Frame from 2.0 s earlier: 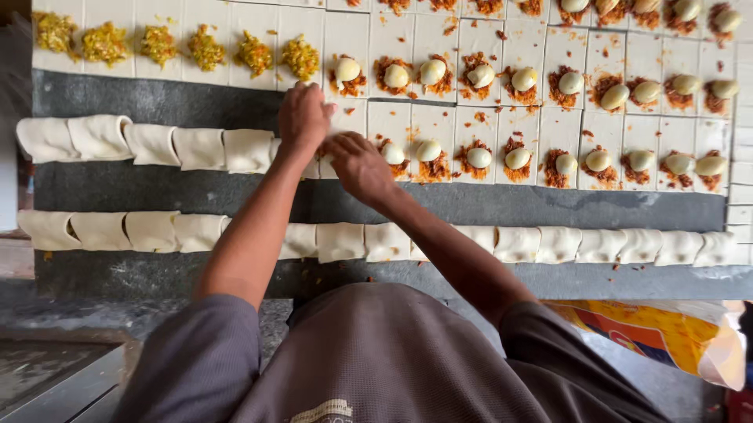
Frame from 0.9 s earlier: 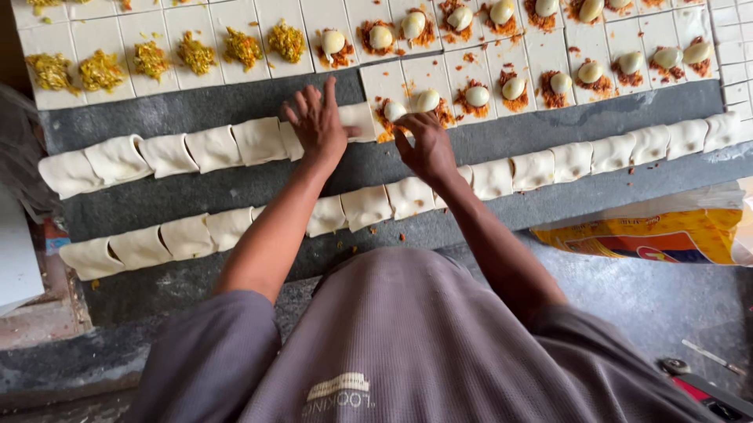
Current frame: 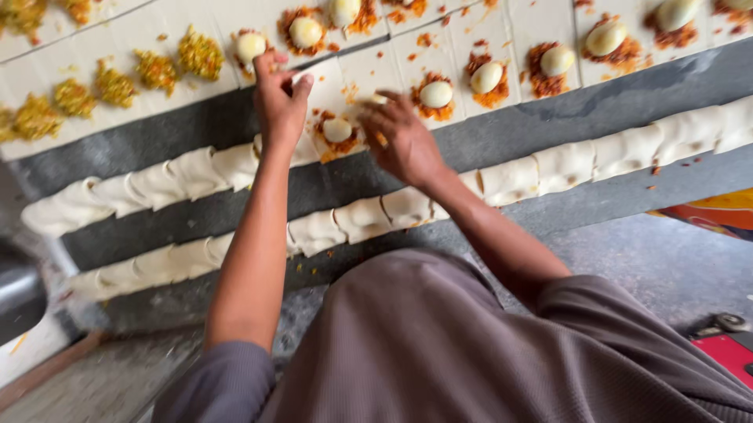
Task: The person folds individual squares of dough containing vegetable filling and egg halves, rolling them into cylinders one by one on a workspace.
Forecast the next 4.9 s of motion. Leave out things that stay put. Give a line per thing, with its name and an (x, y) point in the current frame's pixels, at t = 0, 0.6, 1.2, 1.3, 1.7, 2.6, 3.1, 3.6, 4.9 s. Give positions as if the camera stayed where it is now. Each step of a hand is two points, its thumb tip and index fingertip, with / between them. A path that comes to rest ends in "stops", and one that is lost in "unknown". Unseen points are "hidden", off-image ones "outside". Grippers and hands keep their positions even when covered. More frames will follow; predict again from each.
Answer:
dough square with egg half: (333, 120) (347, 120) (338, 143) stops
dough square with egg half: (376, 94) (372, 110) (372, 102) (369, 104) (372, 125) (361, 168) (314, 196) stops
dough square with egg half: (432, 85) (432, 85) (432, 85) (432, 85) (432, 85) (393, 152) (386, 150) (394, 147) (355, 179)
dough square with egg half: (484, 68) (484, 68) (484, 68) (484, 68) (484, 68) (484, 68) (484, 68) (484, 68) (369, 156)
left hand: (307, 81)/(282, 68) (354, 150)/(311, 95) (349, 62)/(335, 66) (347, 60)/(332, 63) (367, 101)/(353, 80) (387, 124)/(355, 109) (361, 111)/(343, 115) (375, 121)/(350, 106) (348, 126)/(331, 129)
right hand: (365, 135)/(357, 120) (373, 136)/(364, 118) (387, 144)/(363, 123) (386, 151)/(361, 127) (405, 148)/(385, 129) (415, 156)/(404, 142) (399, 184)/(380, 180) (413, 164)/(386, 162) (366, 180)/(359, 164)

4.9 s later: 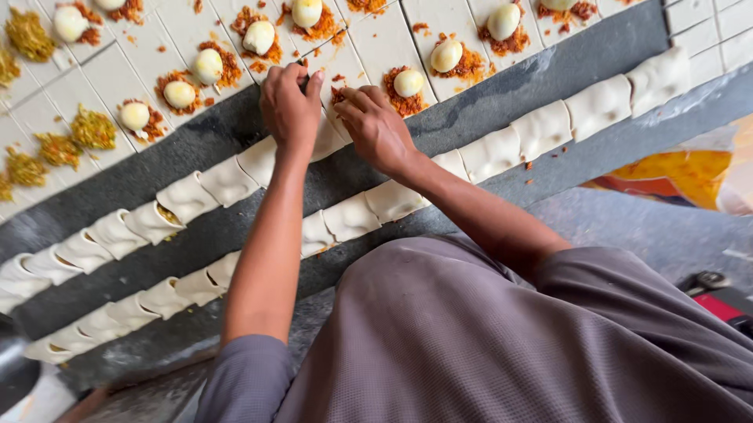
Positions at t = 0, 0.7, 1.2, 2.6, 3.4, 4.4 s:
dough square with egg half: (346, 94) (385, 105) (390, 96) (349, 166) stops
dough square with egg half: (400, 73) (400, 73) (416, 64) (425, 96) (413, 141) (402, 139)
left hand: (320, 76)/(303, 82) (369, 124)/(366, 95) (394, 107)/(363, 59) (413, 109)/(406, 86) (411, 151)/(406, 135) (406, 142)/(391, 113)
right hand: (346, 124)/(336, 107) (452, 133)/(453, 126) (438, 100)/(431, 81) (501, 139)/(501, 112) (514, 121)/(510, 99) (480, 154)/(473, 134)

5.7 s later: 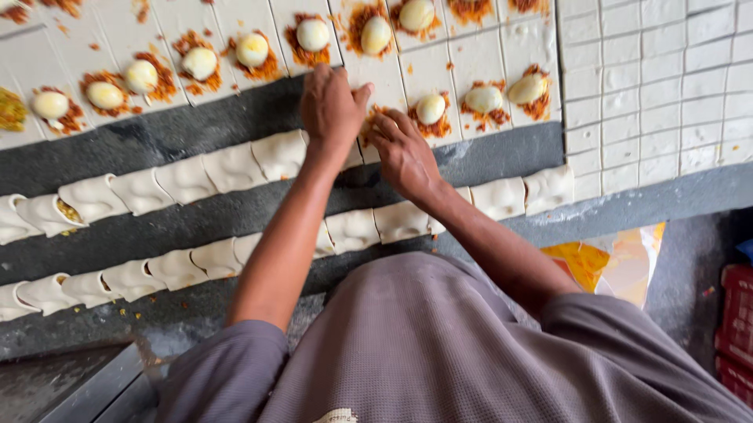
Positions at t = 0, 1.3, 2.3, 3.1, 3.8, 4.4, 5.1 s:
dough square with egg half: (379, 108) (412, 154) (389, 108) stops
dough square with egg half: (429, 101) (429, 101) (448, 75) (442, 123) (453, 94) stops
dough square with egg half: (481, 90) (481, 90) (481, 90) (481, 90) (479, 69) (531, 55) (495, 75)
dough square with egg half: (528, 80) (528, 80) (528, 80) (528, 80) (528, 80) (543, 43) (532, 29)
left hand: (371, 86)/(346, 81) (420, 149)/(401, 104) (432, 38)/(418, 41) (447, 129)/(435, 73) (447, 41)/(429, 49) (473, 86)/(488, 49) (457, 98)/(448, 30)
right hand: (385, 149)/(370, 129) (489, 161)/(482, 155) (455, 113)/(442, 91) (516, 138)/(512, 129) (481, 118)/(467, 87) (530, 88)/(530, 73) (507, 70)/(506, 51)

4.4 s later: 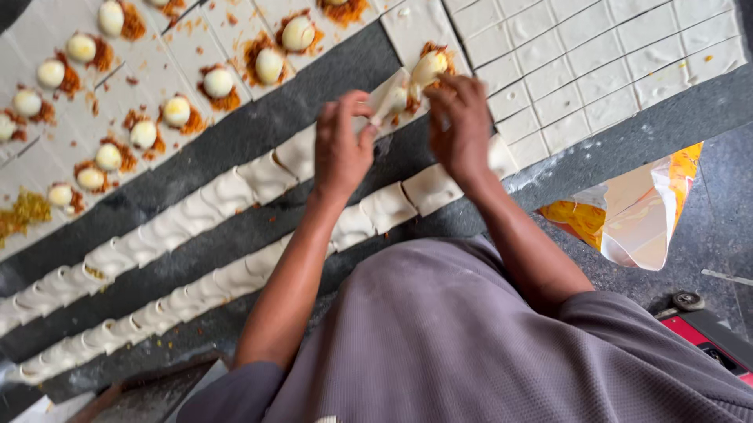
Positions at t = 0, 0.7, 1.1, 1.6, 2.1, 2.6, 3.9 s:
dough square with egg half: (388, 101) (374, 117) (368, 126) stops
dough square with egg half: (426, 59) (399, 55) (401, 66) (398, 82) (414, 79) (404, 71) (414, 72)
left hand: (371, 124)/(363, 92) (380, 123)/(339, 65) (370, 57)/(356, 64) (367, 46)/(342, 20) (405, 92)/(386, 45) (406, 94)/(367, 39) (367, 105)/(313, 70)
right hand: (434, 106)/(424, 93) (397, 101)/(385, 84) (415, 114)/(392, 93) (420, 109)/(405, 95) (472, 114)/(470, 105) (471, 68)/(474, 55) (475, 152)/(476, 144)

